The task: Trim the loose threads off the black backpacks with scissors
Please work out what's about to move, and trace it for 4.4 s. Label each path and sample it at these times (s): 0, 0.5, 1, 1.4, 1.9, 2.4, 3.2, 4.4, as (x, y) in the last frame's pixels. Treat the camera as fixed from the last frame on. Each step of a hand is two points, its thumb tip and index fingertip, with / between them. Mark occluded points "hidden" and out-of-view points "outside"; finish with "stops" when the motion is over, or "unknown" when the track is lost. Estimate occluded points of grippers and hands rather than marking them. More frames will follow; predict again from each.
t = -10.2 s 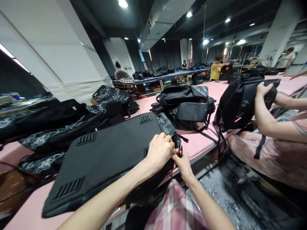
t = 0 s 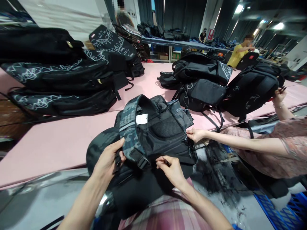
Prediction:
small thread scissors: (166, 163) (171, 162) (177, 159) (176, 154) (183, 149) (191, 148) hidden hidden
right hand: (158, 162)/(155, 161) (158, 163)/(157, 168) (164, 165)/(167, 168) (175, 148)/(178, 153) (173, 146)/(175, 154) (186, 147)/(186, 144) (185, 152)/(183, 150) (183, 151)/(180, 149)

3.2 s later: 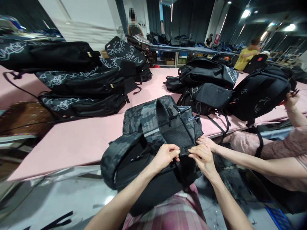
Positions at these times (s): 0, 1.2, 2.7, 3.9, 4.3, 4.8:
grey camouflage backpack: (156, 147) (155, 145) (165, 144) (163, 145) (164, 146) (162, 149)
left hand: (182, 151)/(181, 155) (180, 154)/(180, 158) (177, 150)/(177, 151) (177, 156)/(179, 156) stops
right hand: (190, 154)/(188, 152) (188, 153)/(185, 150) (189, 152)/(189, 146) (186, 155)/(183, 154) (184, 155)/(182, 154) (178, 161)/(180, 166)

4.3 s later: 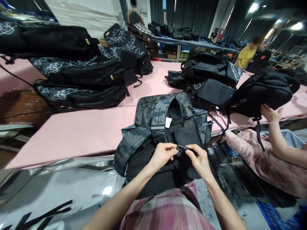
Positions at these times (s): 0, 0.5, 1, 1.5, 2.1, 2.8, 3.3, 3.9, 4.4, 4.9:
grey camouflage backpack: (166, 141) (164, 144) (168, 142) (169, 142) (161, 146) (156, 146) (161, 145) (161, 148) (163, 146) (164, 143)
small thread scissors: hidden hidden hidden (183, 153) (189, 153) (200, 153) (203, 179) (165, 190) (179, 169) (180, 159)
left hand: (179, 151)/(180, 152) (179, 152)/(178, 153) (177, 153)/(174, 154) (172, 150)/(168, 151) (127, 154)/(130, 154) (118, 163)/(108, 152) (166, 163)/(164, 149) (171, 193)/(174, 190) (118, 167)/(115, 159) (139, 133)/(141, 134)
right hand: (186, 150)/(183, 149) (180, 156)/(181, 161) (215, 130)/(213, 126) (172, 154)/(171, 158) (178, 150)/(178, 153) (194, 148)/(195, 151) (193, 180)/(192, 184) (167, 194)/(162, 182) (178, 169)/(172, 168) (177, 161)/(175, 162)

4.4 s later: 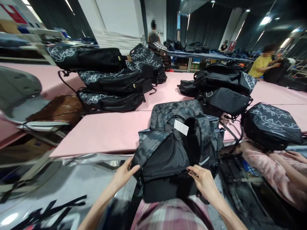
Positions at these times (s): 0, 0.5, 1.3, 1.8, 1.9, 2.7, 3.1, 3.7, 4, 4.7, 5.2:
small thread scissors: (193, 172) (193, 163) (170, 177) (175, 179) (176, 183) (189, 168) (190, 160) (192, 172) (199, 160) (196, 166) (190, 176)
left hand: (138, 163)/(135, 157) (158, 134)/(158, 135) (156, 133)/(153, 130) (167, 168)/(168, 163) (168, 170)/(171, 168) (170, 179)/(173, 176) (169, 177)/(172, 165) (185, 176)/(183, 174) (187, 179)/(183, 180) (184, 166)/(186, 163) (179, 125)/(178, 124)
right hand: (192, 173)/(185, 171) (190, 165)/(188, 165) (174, 176)/(166, 178) (173, 178)/(169, 181) (175, 181)/(169, 185) (182, 170)/(183, 175) (185, 161)/(186, 165) (184, 174)/(182, 169) (188, 163)/(190, 168) (192, 167)/(190, 163) (183, 175)/(182, 171)

